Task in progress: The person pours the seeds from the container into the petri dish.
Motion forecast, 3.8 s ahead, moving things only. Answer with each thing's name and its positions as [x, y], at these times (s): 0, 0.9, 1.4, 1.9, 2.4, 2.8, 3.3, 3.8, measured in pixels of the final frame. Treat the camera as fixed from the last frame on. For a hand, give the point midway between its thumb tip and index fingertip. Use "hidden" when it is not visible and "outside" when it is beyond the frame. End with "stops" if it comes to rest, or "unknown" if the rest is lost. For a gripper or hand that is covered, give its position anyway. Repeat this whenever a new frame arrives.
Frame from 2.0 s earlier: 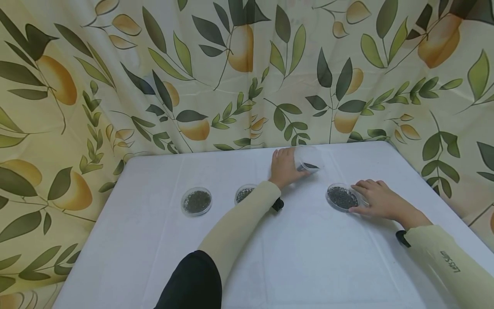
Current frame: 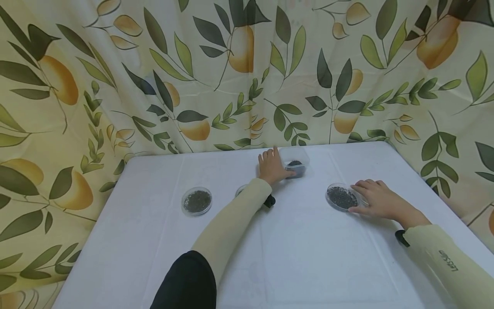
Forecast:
left hand: [294, 159] [339, 173] [342, 190] [341, 194] stops
right hand: [357, 199] [357, 199] [357, 198] [357, 199] [357, 199] [358, 198] [364, 195] [376, 194]

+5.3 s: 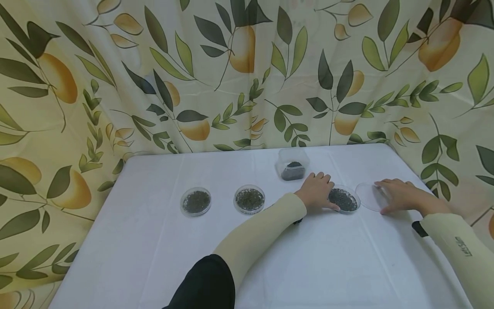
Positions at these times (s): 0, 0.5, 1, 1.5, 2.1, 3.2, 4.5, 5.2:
clear petri dish lid: [372, 197] [371, 196] [371, 196] [372, 194] [363, 191] [346, 194] [340, 196] [340, 196]
left hand: [345, 197] [345, 197] [345, 197] [345, 198] [344, 197] [342, 198] [333, 194] [330, 193]
right hand: [385, 199] [384, 198] [384, 197] [384, 195] [371, 190] [355, 193] [344, 196] [345, 198]

